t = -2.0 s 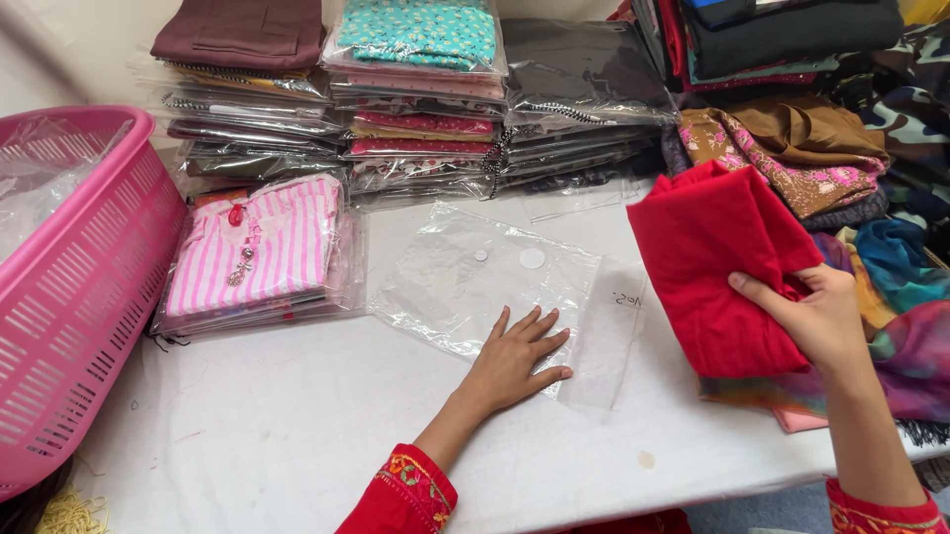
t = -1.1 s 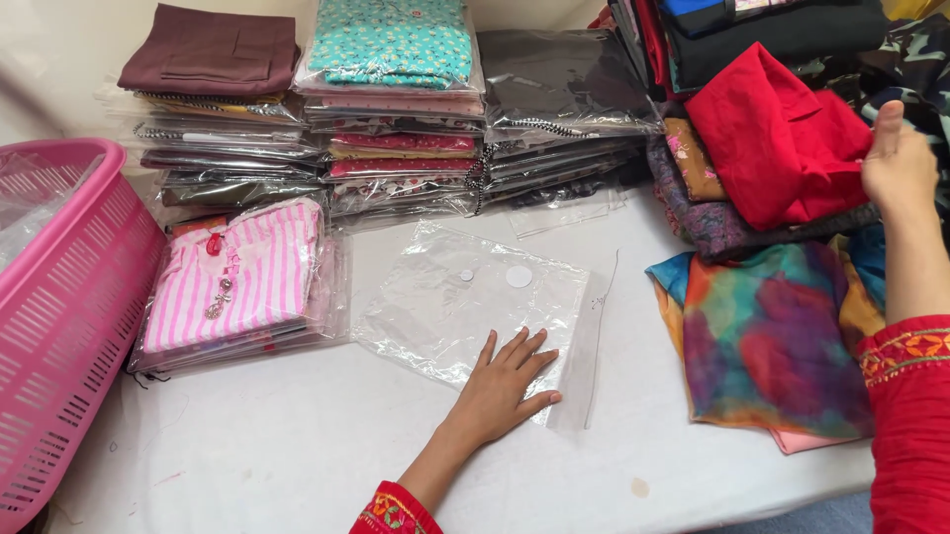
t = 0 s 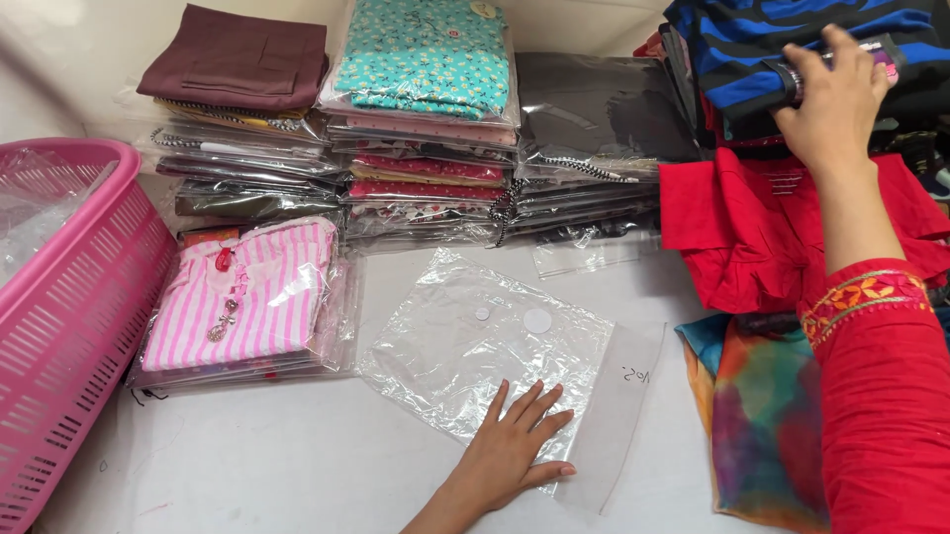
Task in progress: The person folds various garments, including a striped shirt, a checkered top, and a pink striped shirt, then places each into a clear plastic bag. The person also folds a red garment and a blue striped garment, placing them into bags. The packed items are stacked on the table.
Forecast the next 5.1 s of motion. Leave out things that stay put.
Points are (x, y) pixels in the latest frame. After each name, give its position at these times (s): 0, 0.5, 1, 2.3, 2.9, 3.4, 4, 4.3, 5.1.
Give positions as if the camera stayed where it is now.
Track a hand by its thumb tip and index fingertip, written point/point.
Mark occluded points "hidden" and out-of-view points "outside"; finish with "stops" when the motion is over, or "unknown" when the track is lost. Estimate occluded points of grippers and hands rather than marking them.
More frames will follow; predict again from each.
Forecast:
blue and black striped shirt: (809, 56) (521, 314) (528, 375) (548, 463) (501, 441) (523, 433) (544, 502) (526, 475) (530, 426)
left hand: (575, 474)/(568, 414) (460, 367)/(529, 365) (467, 361)/(447, 372) (469, 378)/(456, 340) (414, 395)/(400, 370) (431, 519)/(402, 486) outside/(391, 525) (355, 460)/(336, 431) (359, 483)/(341, 443)
right hand: (786, 96)/(797, 47) (578, 332)/(558, 305) (579, 463)/(550, 424) (593, 399)/(588, 364) (563, 523)/(547, 467) (604, 442)/(605, 405) outside/(676, 483) (698, 524)/(681, 493) (678, 431)/(681, 376)

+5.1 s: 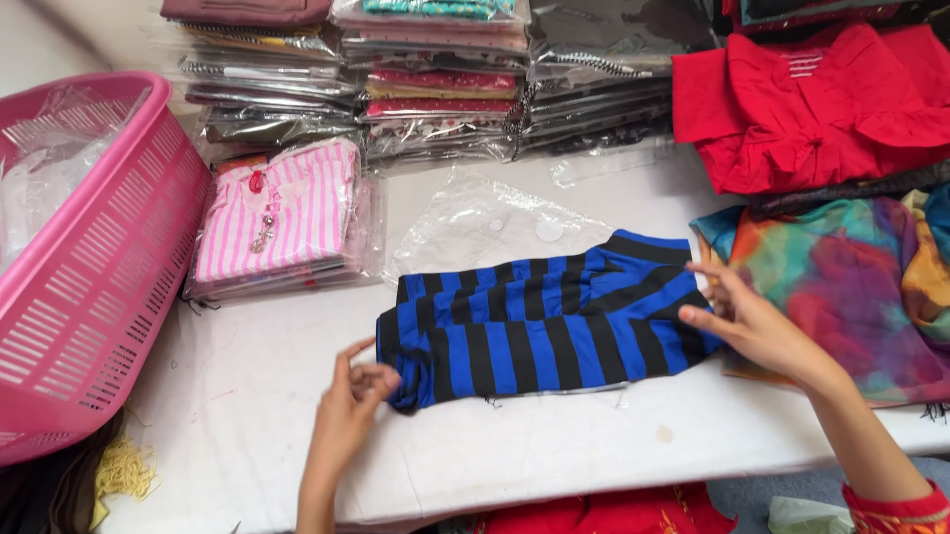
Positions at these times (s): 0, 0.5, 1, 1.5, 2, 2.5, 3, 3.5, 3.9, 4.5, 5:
blue and black striped shirt: (546, 323) (552, 342) (556, 353) (550, 344) (555, 353) (557, 356) (550, 346) (562, 348) (594, 348) (657, 345) (636, 338)
left hand: (395, 379)/(375, 349) (377, 438)/(360, 402) (382, 420)/(366, 370) (405, 277)/(407, 248) (375, 331)/(390, 318) (384, 340)/(372, 318) (362, 413)/(359, 403) (423, 407)/(375, 380) (496, 381)/(460, 349) (627, 406)/(613, 380) (575, 435)/(580, 388)
right hand: (685, 316)/(688, 269) (722, 378)/(707, 305) (696, 341)/(703, 270) (647, 245)/(640, 224) (675, 300)/(662, 276) (625, 315)/(608, 278) (523, 372)/(503, 338) (422, 323)/(397, 301) (499, 287)/(480, 280) (680, 281)/(673, 264) (702, 366)/(699, 346)

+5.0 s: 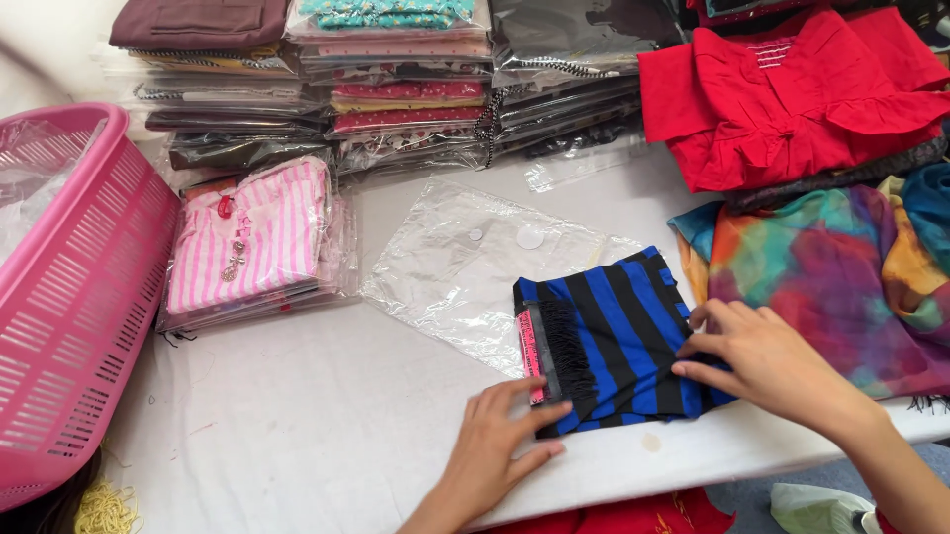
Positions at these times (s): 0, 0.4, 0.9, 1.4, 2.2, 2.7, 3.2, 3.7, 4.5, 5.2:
blue and black striped shirt: (616, 344) (614, 348) (605, 335) (598, 331) (593, 305) (601, 298) (641, 301) (667, 303) (625, 300) (620, 322)
clear plastic bag: (475, 270) (475, 270) (475, 270) (475, 270) (475, 270) (475, 270) (475, 270) (484, 282) (457, 282) (468, 278)
left hand: (555, 447)/(559, 399) (536, 353)/(510, 310) (509, 348)/(480, 321) (513, 339)/(476, 304) (523, 312)/(513, 311) (519, 273)/(510, 288) (520, 280)/(504, 265) (575, 314)/(580, 289) (563, 310)/(572, 277) (556, 310)/(567, 284)
right hand: (679, 372)/(676, 351) (591, 289)/(575, 255) (575, 284)/(568, 252) (604, 355)/(603, 328) (573, 367)/(578, 321) (563, 294)/(565, 254) (617, 294)/(612, 260) (665, 301)/(674, 255) (587, 300)/(598, 259) (577, 338)/(557, 300)

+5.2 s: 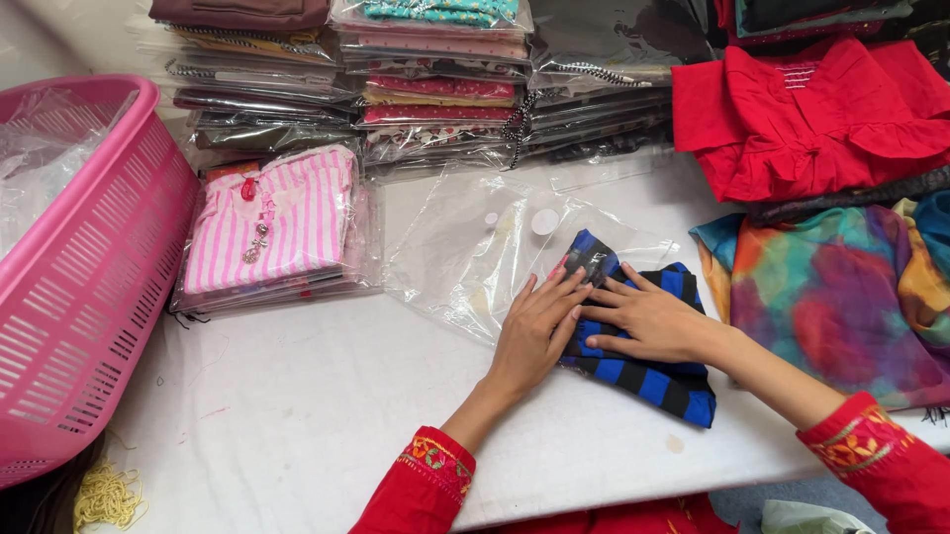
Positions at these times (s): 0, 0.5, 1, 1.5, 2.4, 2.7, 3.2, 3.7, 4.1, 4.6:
blue and black striped shirt: (631, 326) (545, 291) (537, 282) (507, 260) (535, 286) (534, 286) (519, 277) (507, 271) (514, 280) (516, 283)
clear plastic bag: (520, 267) (513, 262) (511, 267) (495, 264) (539, 305) (549, 306) (548, 304) (547, 328) (559, 322) (547, 299)
left hand: (577, 310)/(587, 285) (578, 315)/(588, 286) (588, 319)/(580, 275) (591, 319)/(577, 268) (450, 254)/(442, 238) (441, 251)/(427, 226) (498, 268)/(477, 232) (512, 339)/(503, 293) (493, 411)/(487, 402) (449, 351)/(455, 357)
right hand: (592, 340)/(571, 302) (515, 307)/(491, 272) (505, 304)/(475, 268) (497, 291)/(473, 249) (574, 357)/(542, 327) (517, 342)/(493, 301) (556, 362)/(532, 312) (640, 339)/(622, 309) (650, 364)/(618, 329) (620, 298)/(611, 280)

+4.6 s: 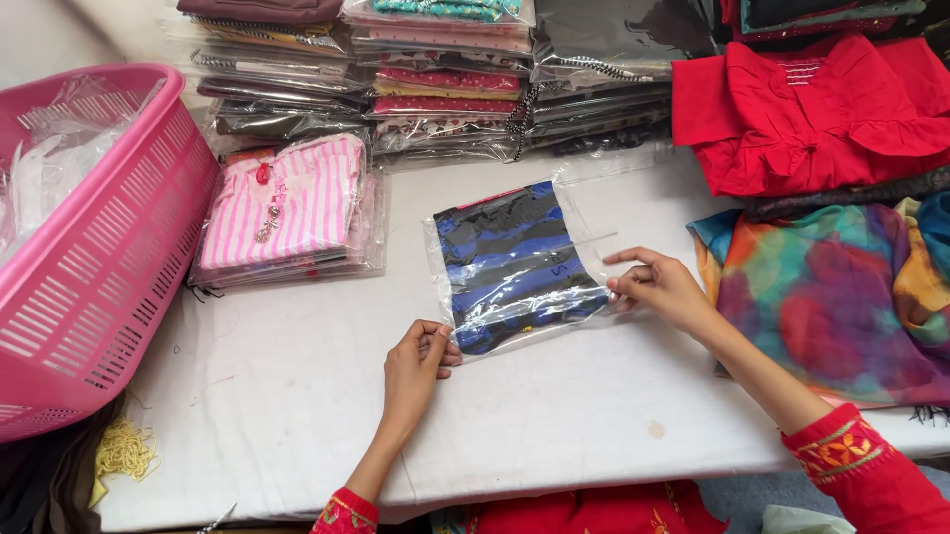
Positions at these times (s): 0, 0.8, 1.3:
blue and black striped shirt: (514, 267) (506, 260) (534, 321)
clear plastic bag: (520, 267) (510, 260) (538, 317)
left hand: (447, 329)/(453, 336) (479, 330)/(469, 321) (422, 208)/(437, 215)
right hand: (614, 285)/(607, 268) (579, 330)/(564, 288) (605, 198)/(601, 178)

